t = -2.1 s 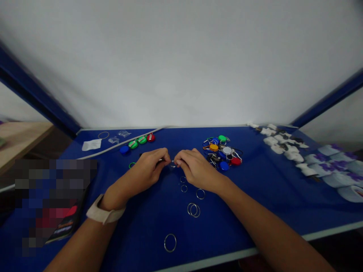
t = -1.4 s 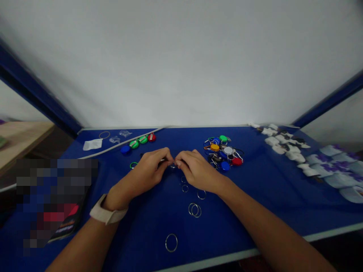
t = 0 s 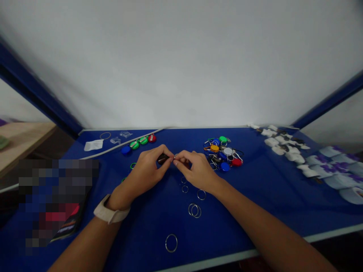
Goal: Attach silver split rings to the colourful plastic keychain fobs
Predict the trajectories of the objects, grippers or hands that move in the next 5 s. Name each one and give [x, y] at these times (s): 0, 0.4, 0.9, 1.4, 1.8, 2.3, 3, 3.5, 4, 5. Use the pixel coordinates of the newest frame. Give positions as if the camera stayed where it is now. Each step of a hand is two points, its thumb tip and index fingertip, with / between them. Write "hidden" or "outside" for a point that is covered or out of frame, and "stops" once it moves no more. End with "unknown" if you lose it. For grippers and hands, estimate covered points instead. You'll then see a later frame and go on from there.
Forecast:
black round keychain fob: [162, 159] [160, 156] [163, 159] [161, 156] [162, 158] [164, 154] [115, 127] [121, 130] [125, 131] [164, 150]
silver split ring: [174, 159] [172, 158] [175, 157] [172, 158] [174, 159] [178, 156] [129, 135] hidden hidden hidden
black carabiner clip: hidden hidden hidden hidden hidden hidden [144, 160] [142, 159] [159, 170] [159, 170]
left hand: [171, 158]/[173, 160] [169, 155]/[172, 157] [172, 159]/[174, 161] [169, 156]/[171, 157] [171, 158]/[172, 158] [170, 158]/[171, 151] [125, 128]/[114, 118] [126, 131]/[118, 120] [132, 132]/[125, 121] [169, 156]/[169, 146]
right hand: [174, 161]/[175, 163] [175, 165]/[175, 166] [178, 162]/[176, 162] [177, 166]/[176, 168] [177, 163]/[178, 166] [181, 155]/[182, 158] [166, 181]/[160, 171] [145, 193]/[140, 168] [164, 193]/[166, 190] [193, 175]/[192, 174]

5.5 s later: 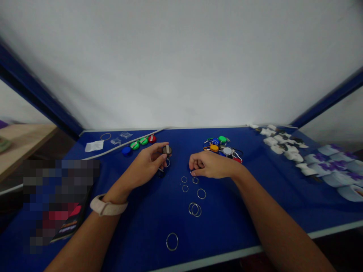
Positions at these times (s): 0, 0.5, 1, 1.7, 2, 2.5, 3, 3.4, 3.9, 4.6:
black round keychain fob: [167, 150] [172, 158] [173, 162] [172, 163] [152, 147] [159, 152] [172, 173] [166, 161] [166, 162] [169, 166]
silver split ring: [167, 163] [169, 170] [168, 174] hidden hidden hidden [166, 182] [165, 170] [164, 169] hidden
black carabiner clip: [161, 169] hidden hidden hidden [159, 171] [166, 170] [184, 188] [193, 205] [193, 200] [178, 159]
small silver split ring: [191, 172] [177, 161] [177, 160] [176, 156] hidden hidden hidden hidden hidden hidden
left hand: [170, 155]/[171, 145] [176, 163]/[178, 155] [177, 166]/[182, 162] [176, 157]/[175, 164] [156, 141]/[158, 144] [163, 145]/[164, 147] [178, 166]/[180, 170] [171, 154]/[172, 159] [172, 153]/[171, 159] [176, 158]/[178, 164]
right hand: [193, 174]/[192, 171] [179, 161]/[180, 160] [179, 160]/[179, 162] [179, 153]/[178, 155] [164, 180]/[160, 175] [172, 165]/[172, 167] [177, 155]/[177, 159] [180, 180]/[183, 182] [193, 206]/[190, 202] [176, 162]/[178, 165]

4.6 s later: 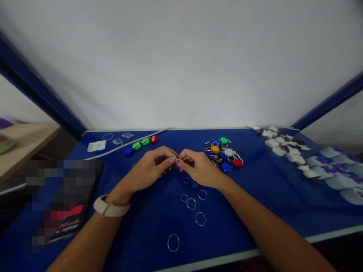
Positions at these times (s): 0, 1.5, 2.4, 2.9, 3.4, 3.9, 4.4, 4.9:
black round keychain fob: [171, 166] [173, 164] [178, 162] [225, 139] hidden hidden hidden hidden
black carabiner clip: [179, 160] [178, 158] [185, 152] [228, 128] hidden hidden hidden hidden
green round keychain fob: [137, 146] [137, 146] [137, 146] [137, 146] [137, 146] [137, 146] [145, 149] [163, 156]
left hand: [178, 159]/[179, 164] [179, 158]/[175, 159] [181, 161]/[180, 156] [163, 147]/[163, 144] [128, 147]/[133, 138] [131, 151]/[138, 140] [150, 150]/[143, 144] [166, 160]/[166, 153]
right hand: [177, 163]/[180, 166] [177, 159]/[179, 165] [190, 144]/[192, 155] [235, 121]/[229, 129] [217, 137]/[219, 143] [214, 136]/[215, 138] [189, 154]/[189, 157] [188, 184]/[187, 178]

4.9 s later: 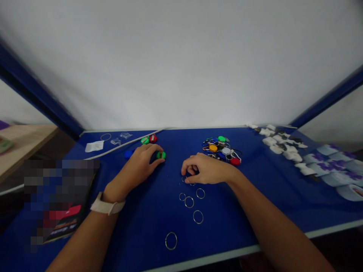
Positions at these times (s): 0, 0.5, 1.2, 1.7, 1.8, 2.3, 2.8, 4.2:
green round keychain fob: [161, 156] [165, 157] [172, 160] [174, 163] [175, 163] [176, 163] [174, 161] [151, 142]
small silver split ring: [184, 179] [185, 178] [177, 156] [176, 157] [176, 157] hidden hidden hidden
left hand: [164, 159]/[164, 152] [168, 161]/[169, 149] [176, 169]/[179, 153] [180, 171]/[182, 156] [180, 171]/[181, 160] [182, 171]/[180, 165] [182, 168]/[179, 166] [159, 142]/[151, 140]
right hand: [186, 183]/[185, 177] [187, 179]/[184, 176] [180, 156]/[180, 157] [179, 157]/[179, 159] [180, 157]/[178, 160] [179, 159]/[176, 163] [180, 161]/[176, 164] [172, 253]/[170, 234]

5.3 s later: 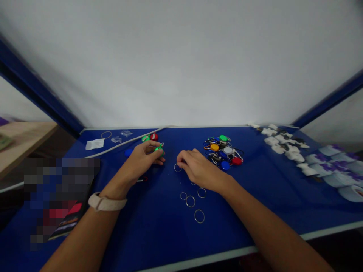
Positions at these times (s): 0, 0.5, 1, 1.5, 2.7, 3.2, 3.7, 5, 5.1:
green round keychain fob: [159, 150] [165, 155] [163, 151] [161, 149] [162, 149] [162, 150] [159, 156] [161, 163] [160, 165]
large silver split ring: [178, 168] [175, 158] [174, 158] [173, 155] [175, 155] [175, 156] [175, 157] [172, 164] [172, 165]
left hand: [168, 150]/[163, 147] [176, 161]/[171, 153] [175, 157]/[169, 149] [174, 153]/[168, 150] [174, 154]/[169, 149] [173, 154]/[171, 149] [173, 154]/[172, 161] [170, 162]/[166, 171] [170, 162]/[166, 172]
right hand: [179, 164]/[179, 166] [178, 160]/[177, 160] [176, 161]/[177, 159] [178, 156]/[174, 158] [180, 154]/[178, 158] [182, 155]/[177, 157] [181, 157]/[178, 161] [180, 164]/[177, 167] [179, 164]/[177, 167]

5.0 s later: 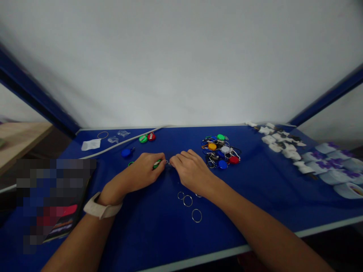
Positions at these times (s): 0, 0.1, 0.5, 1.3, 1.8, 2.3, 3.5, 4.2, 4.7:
large silver split ring: [168, 164] [168, 165] [169, 168] [171, 162] [176, 158] [174, 159] [175, 158] [183, 146] [177, 153]
left hand: [167, 162]/[162, 171] [166, 162]/[162, 172] [166, 166]/[162, 175] [169, 161]/[170, 166] [171, 163]/[173, 166] [171, 163]/[172, 166] [171, 164]/[172, 167] [168, 160]/[168, 166] [168, 161]/[168, 166]
right hand: [176, 164]/[173, 167] [176, 164]/[173, 167] [174, 167]/[173, 170] [174, 160]/[171, 159] [178, 156]/[182, 163] [176, 157]/[180, 161] [177, 155]/[181, 160] [186, 143]/[189, 150] [178, 150]/[183, 157]

